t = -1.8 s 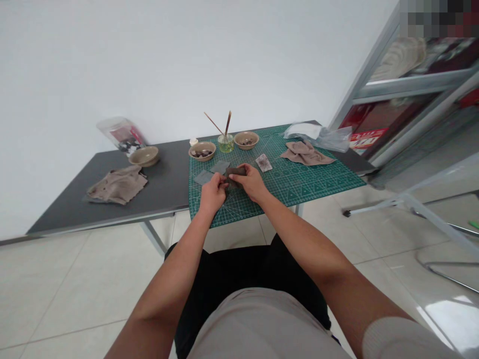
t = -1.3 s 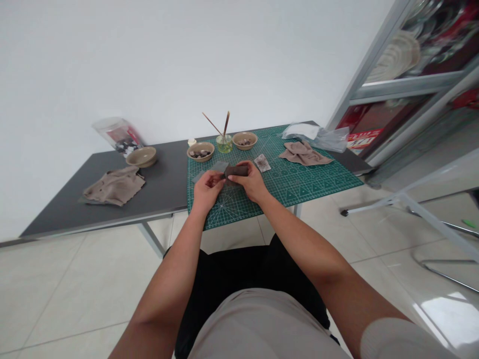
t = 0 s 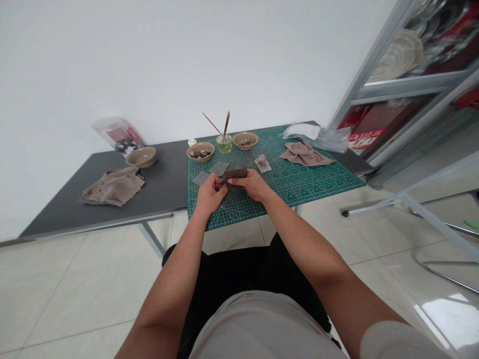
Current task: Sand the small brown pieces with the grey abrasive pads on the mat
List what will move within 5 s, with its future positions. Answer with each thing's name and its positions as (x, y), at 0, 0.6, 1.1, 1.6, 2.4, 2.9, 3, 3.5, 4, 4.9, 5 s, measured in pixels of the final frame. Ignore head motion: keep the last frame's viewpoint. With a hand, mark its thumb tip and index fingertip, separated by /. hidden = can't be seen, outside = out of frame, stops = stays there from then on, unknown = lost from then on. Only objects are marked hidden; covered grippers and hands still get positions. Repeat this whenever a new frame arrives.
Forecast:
worn grey-brown abrasive pad: (236, 174) (237, 174) (244, 171) (229, 184) (231, 195) (233, 193) (234, 193) (230, 194) stops
small brown piece: (224, 182) (226, 184) (217, 177) (221, 179) (231, 187) (237, 192) (238, 190) (234, 193) (235, 195) (229, 191) (235, 192)
left hand: (227, 187)/(222, 188) (228, 188)/(224, 190) (219, 178)/(215, 175) (222, 180)/(222, 175) (230, 188)/(235, 185) (231, 195)/(232, 185) (231, 196)/(232, 184) (222, 196)/(232, 182) (220, 197)/(226, 189) stops
right hand: (228, 182)/(227, 176) (229, 180)/(230, 176) (236, 173)/(234, 171) (225, 189)/(227, 183) (235, 191)/(231, 189) (235, 193)/(235, 192) (236, 192)/(236, 191) (234, 195)/(233, 194) (232, 198)/(231, 199) (230, 195)/(229, 197) (232, 193)/(232, 195)

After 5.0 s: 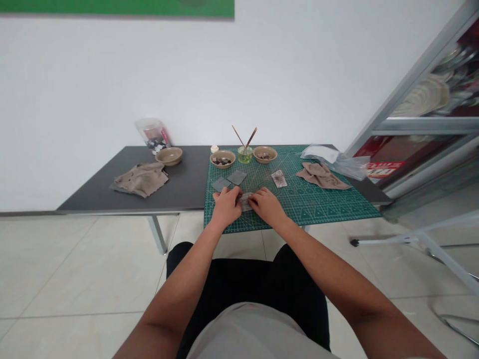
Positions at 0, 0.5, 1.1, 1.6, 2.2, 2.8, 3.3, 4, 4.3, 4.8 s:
worn grey-brown abrasive pad: (245, 202) (247, 202) (245, 202) (261, 183) (265, 182) (262, 183) (257, 186) stops
small brown piece: (250, 200) (246, 198) (232, 194) (229, 193) (234, 190) (244, 184) (246, 186) stops
left hand: (238, 202)/(242, 197) (244, 202)/(248, 195) (240, 194)/(238, 191) (235, 194)/(235, 186) (242, 188)/(241, 188) (248, 186)/(243, 183) (249, 189)/(247, 187) (247, 191)/(247, 190) stops
right hand: (247, 201)/(247, 204) (248, 199)/(249, 193) (249, 201)/(248, 194) (261, 189)/(264, 190) (259, 187)/(257, 185) (255, 181)/(260, 176) (252, 186)/(252, 182) (251, 186)/(251, 187) stops

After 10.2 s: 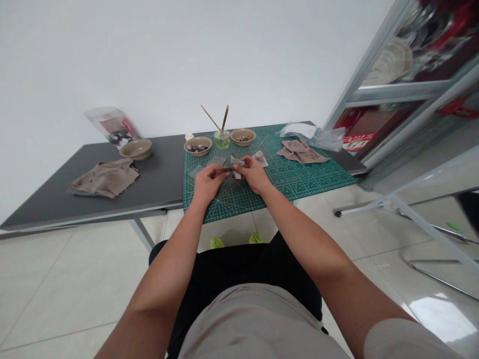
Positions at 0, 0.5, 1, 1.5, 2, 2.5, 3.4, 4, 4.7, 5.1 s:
worn grey-brown abrasive pad: (237, 166) (233, 169) (233, 171) (233, 172) (237, 168) (227, 168) (232, 175) (235, 181) stops
small brown piece: (226, 171) (225, 172) (226, 174) (226, 175) (222, 170) (216, 171) (223, 174) (225, 173) (234, 172) (235, 173)
left hand: (228, 174)/(226, 170) (228, 176)/(228, 172) (227, 178)/(228, 179) (228, 179)/(228, 179) (226, 173)/(220, 172) (223, 167)/(216, 168) (225, 177)/(223, 176) (229, 179)/(228, 174) (232, 179)/(233, 177) (231, 179)/(233, 177)
right hand: (231, 166)/(239, 165) (229, 170)/(234, 168) (227, 172)/(232, 171) (227, 174)/(234, 170) (230, 170)/(236, 167) (229, 169)/(232, 168) (231, 174)/(234, 164) (231, 176)/(227, 172) (236, 174)/(232, 170) (235, 177)/(231, 173)

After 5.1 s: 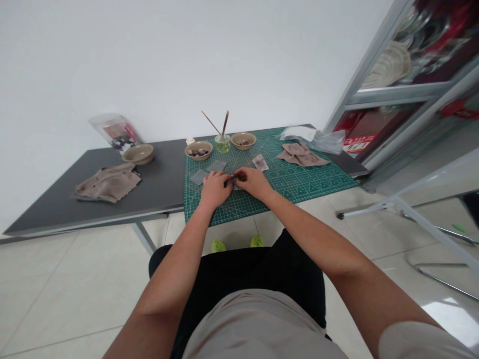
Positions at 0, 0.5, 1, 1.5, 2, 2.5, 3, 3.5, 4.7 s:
worn grey-brown abrasive pad: (236, 184) (233, 183) (236, 183) (234, 183) (235, 183) (233, 183) (234, 183) (234, 181) (243, 167)
small brown piece: (237, 177) (237, 180) (241, 183) (236, 179) (239, 180) (234, 184) (235, 180) (219, 174) (217, 175)
left hand: (232, 183)/(234, 180) (229, 184)/(235, 179) (228, 185)/(234, 174) (227, 185)/(233, 173) (227, 185)/(233, 173) (228, 184)/(234, 174) (233, 186)/(235, 179) (224, 174)/(224, 172) (224, 175)/(224, 171)
right hand: (237, 181)/(232, 176) (236, 183)/(235, 184) (238, 185)/(235, 185) (238, 183)/(235, 184) (238, 184)/(236, 186) (236, 186)/(235, 188) (234, 181)/(234, 179) (236, 183)/(235, 173) (241, 167)/(241, 159)

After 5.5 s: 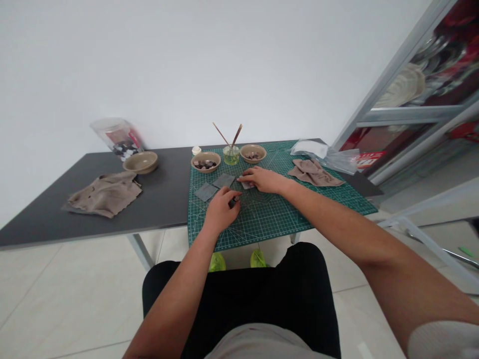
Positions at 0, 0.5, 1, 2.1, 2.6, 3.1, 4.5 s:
small brown piece: (234, 200) (228, 197) (224, 190) (229, 191) stops
grey square abrasive pad: (225, 181) (223, 181) (234, 167) (249, 199) (243, 194) (241, 199) (244, 191)
left hand: (237, 201)/(243, 195) (233, 198)/(238, 192) (229, 194)/(233, 187) (234, 193)/(234, 188) (233, 194)/(233, 193) (231, 199)/(235, 196) (235, 196)/(236, 195)
right hand: (252, 183)/(237, 181) (225, 186)/(219, 177) (236, 167)/(236, 158) (245, 191)/(245, 185) (236, 195)/(235, 190) (236, 195)/(237, 186) (237, 193)/(241, 188)

